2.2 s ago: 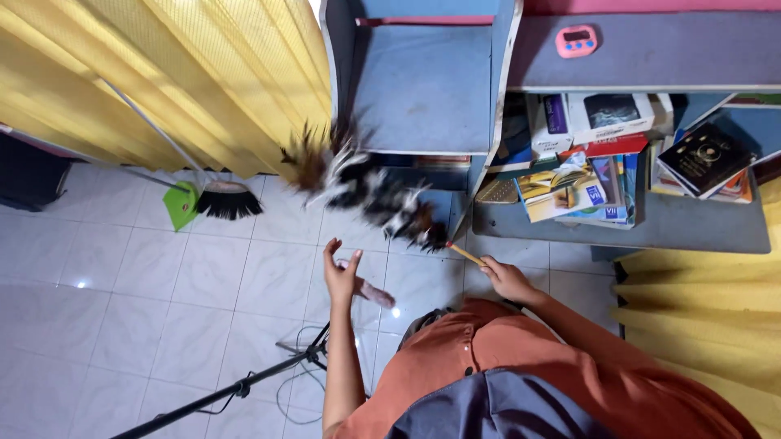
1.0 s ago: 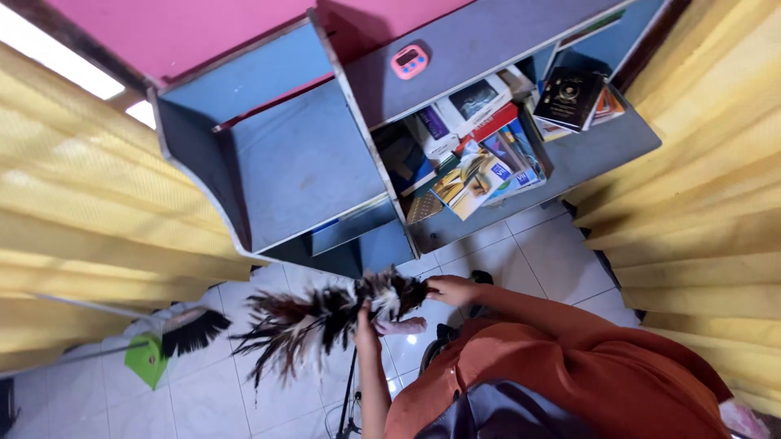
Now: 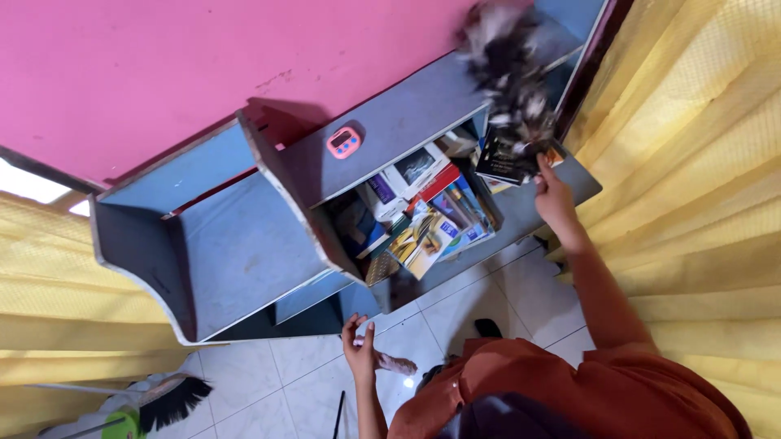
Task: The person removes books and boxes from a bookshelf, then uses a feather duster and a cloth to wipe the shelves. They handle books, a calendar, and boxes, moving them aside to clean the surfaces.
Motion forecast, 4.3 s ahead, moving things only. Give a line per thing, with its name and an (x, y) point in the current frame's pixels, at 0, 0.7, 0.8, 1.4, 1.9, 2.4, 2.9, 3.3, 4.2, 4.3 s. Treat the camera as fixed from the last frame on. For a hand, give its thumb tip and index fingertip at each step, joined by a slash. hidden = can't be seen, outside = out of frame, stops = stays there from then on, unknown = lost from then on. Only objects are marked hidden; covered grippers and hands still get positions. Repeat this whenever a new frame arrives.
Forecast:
feather duster: (515, 85) (508, 95) (476, 103) (300, 307) (313, 375) (452, 368) (491, 377) (480, 366) (495, 354) (490, 359)
pink cloth: (397, 363) (436, 324) (428, 330) (354, 379) (373, 431) outside outside (468, 431) hidden hidden
left hand: (372, 323)/(358, 313) (397, 291)/(389, 288) (386, 300)/(378, 298) (309, 354)/(305, 350) (334, 400)/(327, 393) outside/(426, 435) (454, 422)/(449, 416) (441, 409)/(438, 405) outside outside
right hand: (548, 172)/(551, 149) (545, 184)/(543, 169) (522, 185)/(517, 167) (388, 329)/(379, 310) (390, 390)/(382, 372) (519, 407)/(515, 400) (539, 415)/(540, 410) (533, 408)/(535, 408) (526, 387)/(526, 388) (523, 392)/(520, 393)

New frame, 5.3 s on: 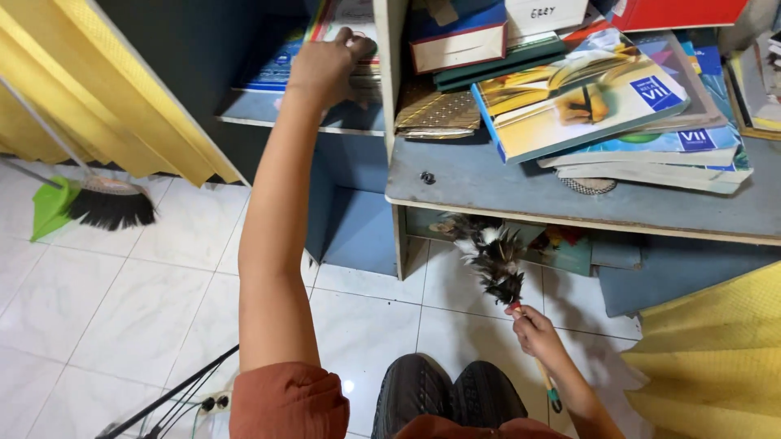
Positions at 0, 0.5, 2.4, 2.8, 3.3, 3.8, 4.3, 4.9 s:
feather duster: (498, 268) (499, 262) (558, 301) (554, 297) (517, 273) (501, 260) (498, 259) (480, 268)
pink cloth: hidden hidden hidden hidden (286, 156) (345, 113) (356, 108) (344, 156)
stack of light blue books: hidden (378, 47) (378, 47) (378, 47) (378, 47) (378, 47) (377, 33) (361, 78)
right hand: (516, 315)/(506, 315) (517, 319)/(508, 317) (560, 390)/(549, 384) (560, 384)/(548, 380) (534, 356)/(523, 353) (512, 339)/(504, 335) (512, 334)/(504, 331) (502, 347)/(496, 347)

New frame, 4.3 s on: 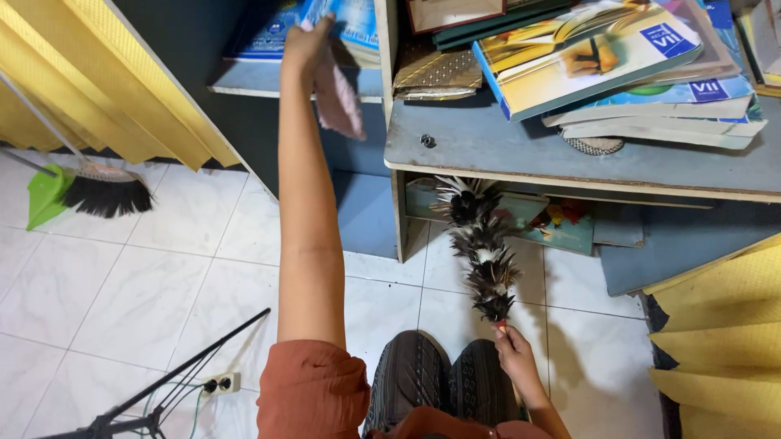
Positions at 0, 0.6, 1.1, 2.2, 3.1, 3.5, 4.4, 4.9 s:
feather duster: (486, 256) (467, 265) (464, 290) (488, 292) (527, 290) (510, 277) (470, 287) (475, 293)
pink cloth: (339, 100) (326, 151) (331, 160) (465, 148) (512, 154) (273, 152) (255, 173) hidden
stack of light blue books: (348, 22) (327, 72) (320, 84) (628, 71) hidden hidden hidden hidden
dark blue hardcover book: (262, 32) (262, 32) (262, 32) (262, 32) (262, 32) (260, 33) (261, 91) hidden
left hand: (331, 16)/(315, 29) (301, 76)/(294, 82) (306, 94)/(310, 100) (456, 11)/(463, 3) (577, 44)/(550, 46) (280, 70)/(266, 67) (209, 100)/(212, 74) unknown
right hand: (498, 332)/(490, 329) (487, 345)/(482, 345) (488, 372)/(483, 368) (505, 380)/(499, 375) (530, 368)/(523, 364) (521, 355)/(517, 357) (498, 370)/(496, 363) (501, 387)/(500, 378)

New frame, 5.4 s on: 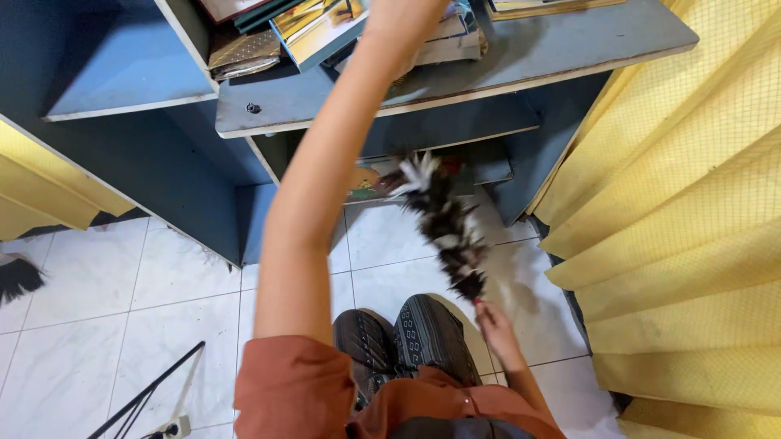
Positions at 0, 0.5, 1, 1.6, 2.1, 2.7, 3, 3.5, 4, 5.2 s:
feather duster: (449, 232) (475, 162) (502, 145) (514, 159) (558, 171) (623, 134) (567, 155) (560, 163) (432, 160) (405, 162)
pink cloth: hidden hidden (280, 313) (269, 362) (293, 349) (297, 352) (292, 361) (294, 360) (290, 365) (273, 384)
left hand: (404, 35)/(423, 13) (314, 187)/(289, 154) (275, 314)/(268, 319) (273, 355)/(277, 367) (295, 351)/(298, 359) (300, 352)/(301, 358) (294, 361)/(296, 366) (293, 362)/(296, 367) (292, 367)/(294, 372) (275, 385)/(276, 390)
right hand: (480, 308)/(477, 303) (466, 209)/(468, 198) (488, 191)/(491, 185) (510, 213)/(511, 198) (574, 239)/(559, 228) (630, 221)/(622, 218) (593, 231)/(586, 234) (570, 230)/(563, 234) (483, 214)/(476, 221) (439, 223)/(431, 222)

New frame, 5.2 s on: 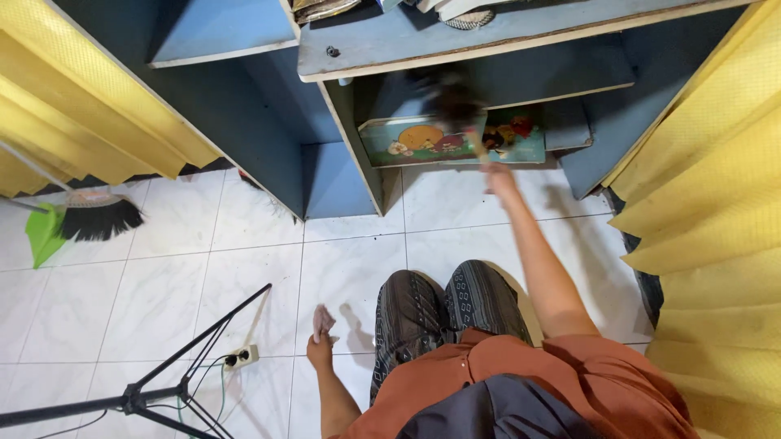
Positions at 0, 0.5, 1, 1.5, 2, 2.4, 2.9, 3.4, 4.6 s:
feather duster: (455, 104) (467, 90) (406, 133) (529, 116) (620, 127) (481, 174) (325, 206) (201, 129) (290, 96)
pink cloth: (322, 321) (323, 321) (318, 342) (319, 339) (332, 326) (331, 322) (289, 325) (276, 328) (276, 319)
left hand: (324, 322)/(325, 326) (324, 324)/(323, 328) (320, 343)/(323, 349) (325, 337)/(327, 342) (333, 329)/(332, 333) (330, 326)/(330, 329) (288, 330)/(289, 334) (275, 331)/(277, 332) (278, 326)/(279, 324)
right hand: (490, 170)/(481, 169) (471, 147)/(469, 141) (460, 197)/(457, 195) (537, 196)/(535, 195) (597, 224)/(594, 222) (508, 291)/(495, 293) (373, 267)/(370, 275) (240, 205)/(244, 209) (319, 179)/(315, 188)

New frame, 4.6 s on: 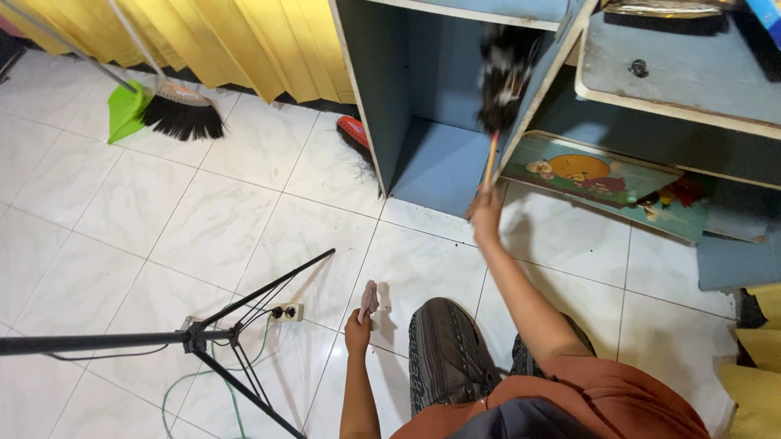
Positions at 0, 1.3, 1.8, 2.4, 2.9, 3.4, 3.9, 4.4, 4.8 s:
feather duster: (503, 85) outside (708, 152) outside outside outside outside outside outside
pink cloth: (367, 300) (487, 243) (657, 157) outside hidden hidden hidden outside outside
left hand: (369, 309)/(368, 306) (483, 257)/(477, 250) (646, 174)/(651, 149) outside unknown
right hand: (487, 185)/(475, 191) (747, 335)/(745, 332) (756, 233)/(746, 237) outside unknown

